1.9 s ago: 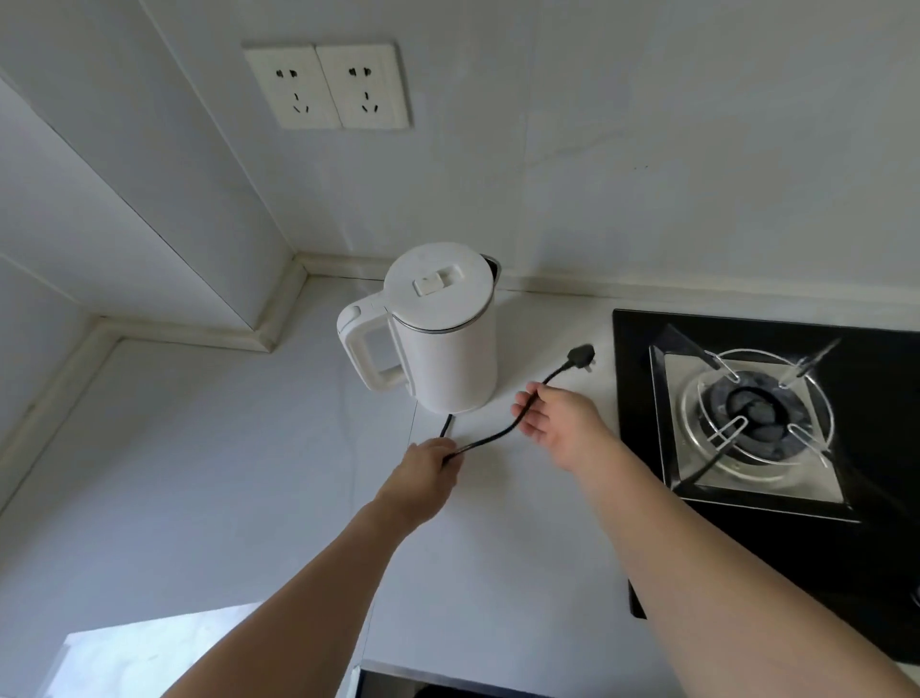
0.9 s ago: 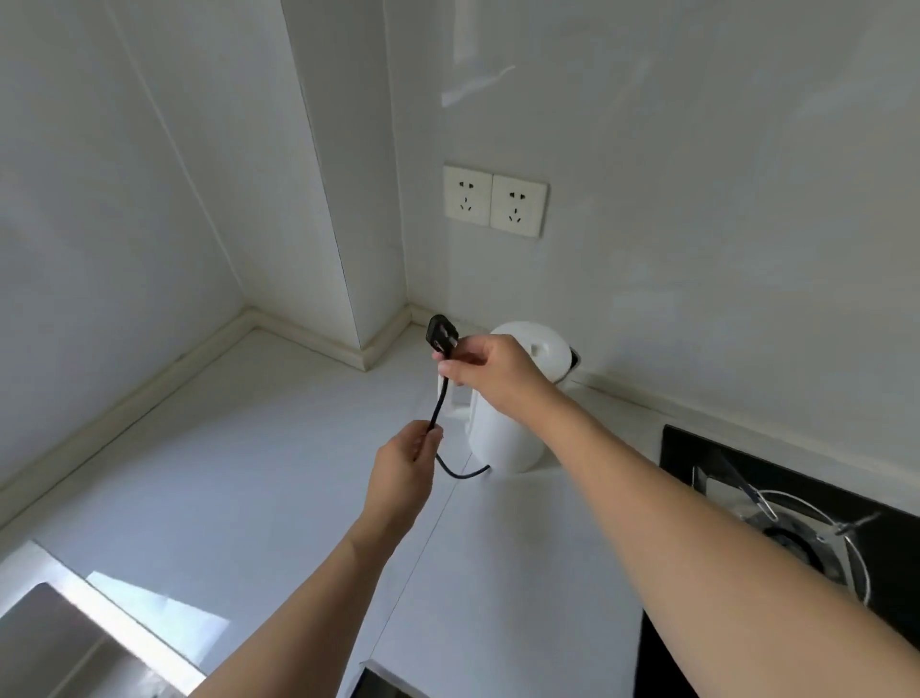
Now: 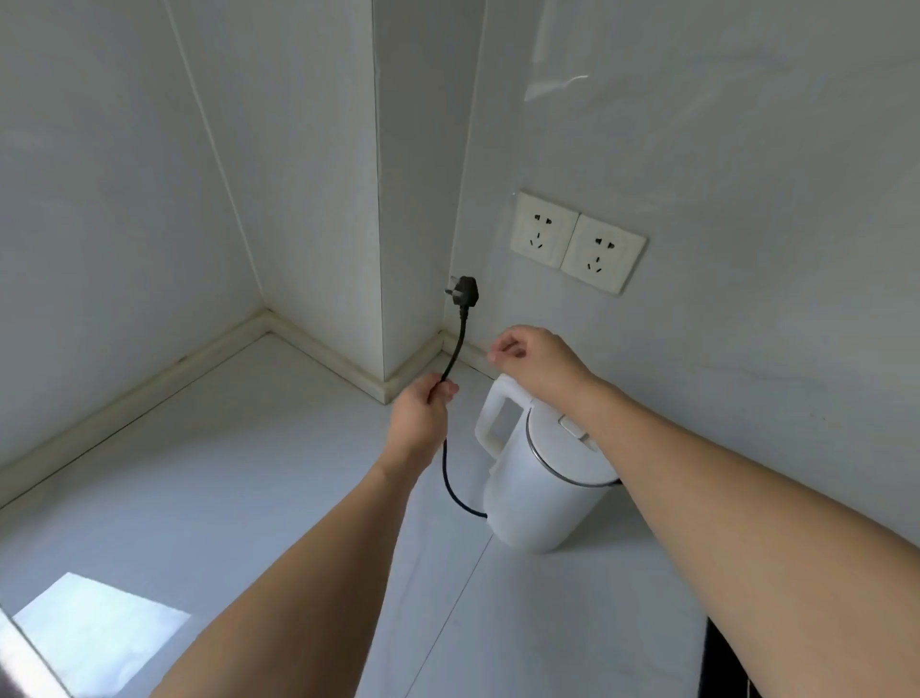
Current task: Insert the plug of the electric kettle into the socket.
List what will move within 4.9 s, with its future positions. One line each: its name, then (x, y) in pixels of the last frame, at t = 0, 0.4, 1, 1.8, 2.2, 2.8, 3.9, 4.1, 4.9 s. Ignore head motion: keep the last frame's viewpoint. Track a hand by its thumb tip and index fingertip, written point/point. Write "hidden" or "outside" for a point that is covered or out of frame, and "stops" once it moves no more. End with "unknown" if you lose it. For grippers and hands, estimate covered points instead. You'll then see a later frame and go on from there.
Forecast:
white electric kettle: (548, 478) (553, 465) (574, 465) stops
black plug with cord: (464, 292) (456, 253) (568, 261) (597, 272) (595, 276) (591, 275) (593, 270) stops
left hand: (439, 387)/(456, 393) (460, 347)/(473, 348) (532, 346)/(547, 356) (544, 329)/(557, 327) (573, 277)/(579, 271) (568, 277)/(578, 286) (572, 271)/(583, 284) (570, 272)/(580, 286) (576, 265)/(584, 281)
right hand: (490, 355)/(490, 355) (543, 357)/(532, 351) (595, 305)/(591, 322) (598, 282)/(606, 269) (597, 283)/(602, 271) (598, 280)/(601, 289) (598, 275)/(599, 290) stops

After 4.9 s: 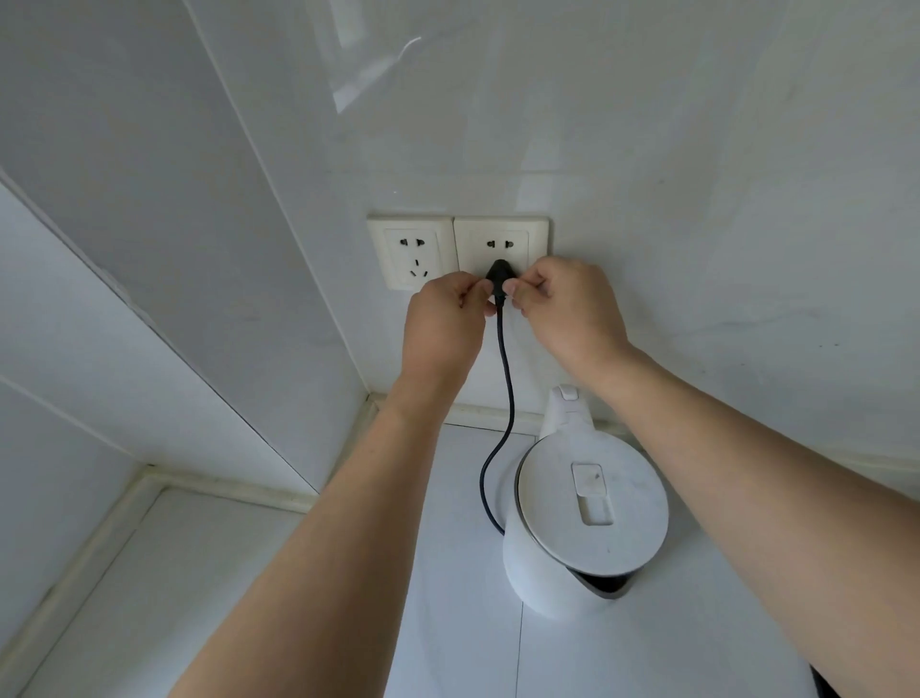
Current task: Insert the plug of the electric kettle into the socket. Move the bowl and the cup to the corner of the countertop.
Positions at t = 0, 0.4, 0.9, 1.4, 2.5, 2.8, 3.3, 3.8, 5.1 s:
left hand: (478, 283)/(495, 298) (477, 283)/(493, 296) (483, 326)/(460, 317) (665, 417)/(604, 376) outside outside unknown
right hand: (509, 278)/(521, 297) (511, 280)/(523, 299) (588, 343)/(596, 330) (839, 478)/(840, 405) outside unknown

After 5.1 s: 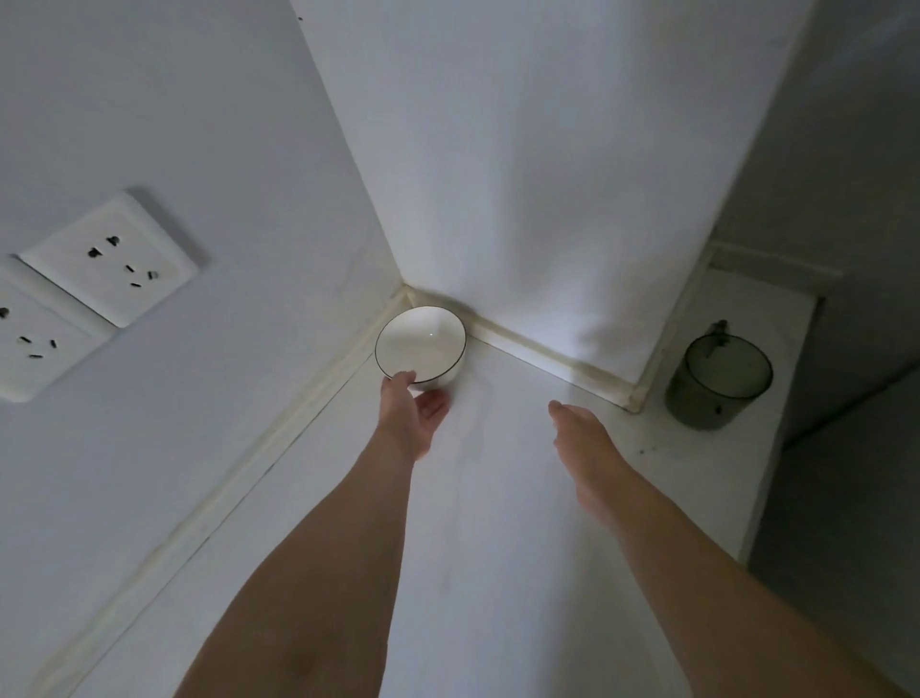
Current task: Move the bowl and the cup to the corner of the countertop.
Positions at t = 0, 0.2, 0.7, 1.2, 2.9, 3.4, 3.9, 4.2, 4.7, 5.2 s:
white bowl with dark rim: (421, 347) (427, 359) (567, 454) (597, 439) outside hidden hidden hidden hidden hidden
green translucent cup: (717, 380) (717, 380) (717, 380) (713, 382) outside hidden hidden hidden hidden hidden
left hand: (419, 377)/(419, 377) (416, 396)/(419, 386) (521, 491)/(533, 462) (543, 463)/(562, 439) outside unknown
right hand: (554, 404)/(555, 410) (573, 411)/(566, 417) (727, 417)/(787, 399) (732, 313)/(734, 330) outside unknown

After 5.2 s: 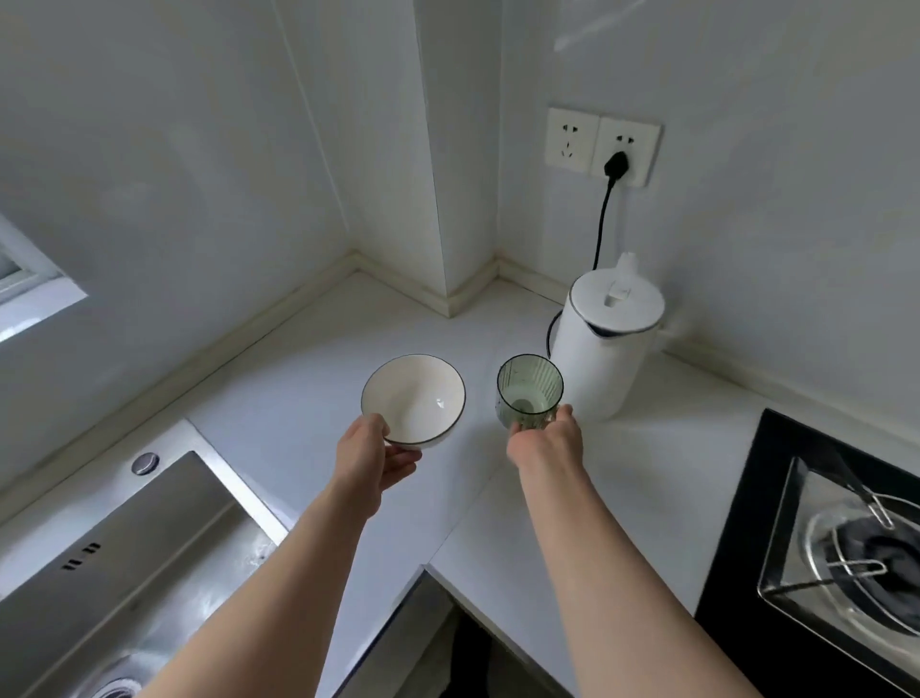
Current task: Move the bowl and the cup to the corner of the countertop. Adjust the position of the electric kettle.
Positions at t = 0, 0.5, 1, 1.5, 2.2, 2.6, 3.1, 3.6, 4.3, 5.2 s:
white bowl with dark rim: (414, 402) (415, 344) (423, 339) (421, 332) (424, 342) (434, 366) (436, 368) (427, 359) stops
green translucent cup: (529, 390) (505, 336) (498, 327) (487, 323) stops
left hand: (381, 437)/(389, 429) (388, 368)/(396, 366) (396, 359)/(405, 356) (393, 351)/(404, 347) (397, 365)/(406, 360) (412, 388)/(419, 384) (413, 389)/(420, 376) (388, 361)/(371, 377) (526, 288)/(518, 298) (545, 294)/(549, 290)
right hand: (556, 403)/(553, 411) (525, 342)/(515, 362) (518, 332)/(507, 341) (504, 324)/(496, 333) (509, 353)/(508, 371) (511, 376)/(520, 396) (500, 380)/(507, 399) (523, 393)/(526, 410) (666, 383)/(652, 396) (619, 249)/(645, 260)

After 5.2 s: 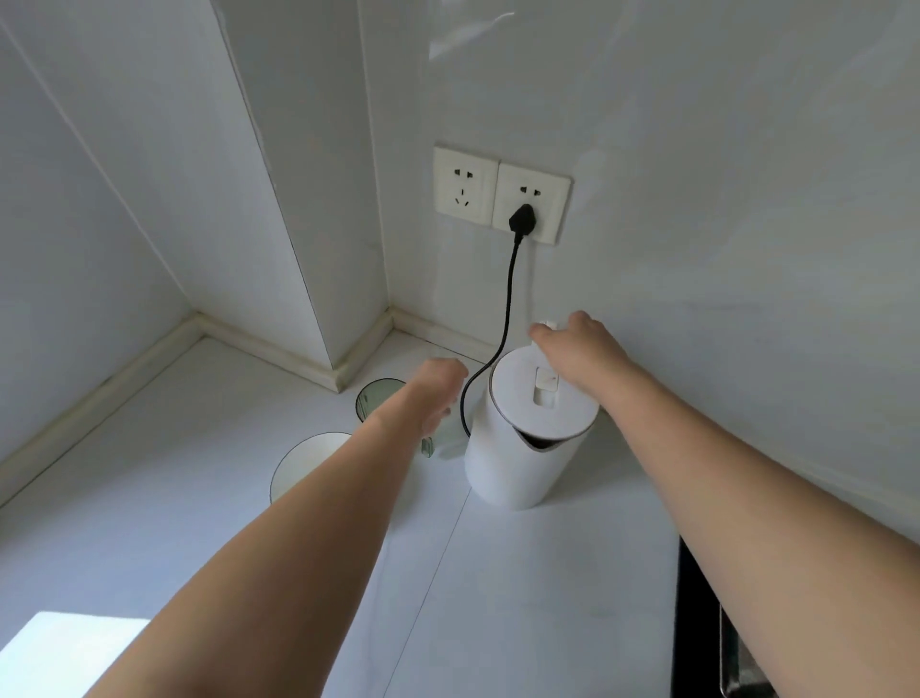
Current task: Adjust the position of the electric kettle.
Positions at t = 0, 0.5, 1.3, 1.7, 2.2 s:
left hand: (458, 380)/(462, 378) (468, 429)/(481, 442) (467, 449)/(476, 449) (468, 352)/(471, 348) (479, 347)/(480, 355)
right hand: (539, 327)/(566, 332) (563, 431)/(548, 449) (567, 438)/(566, 441) (571, 303)/(575, 307) (505, 265)/(501, 278)

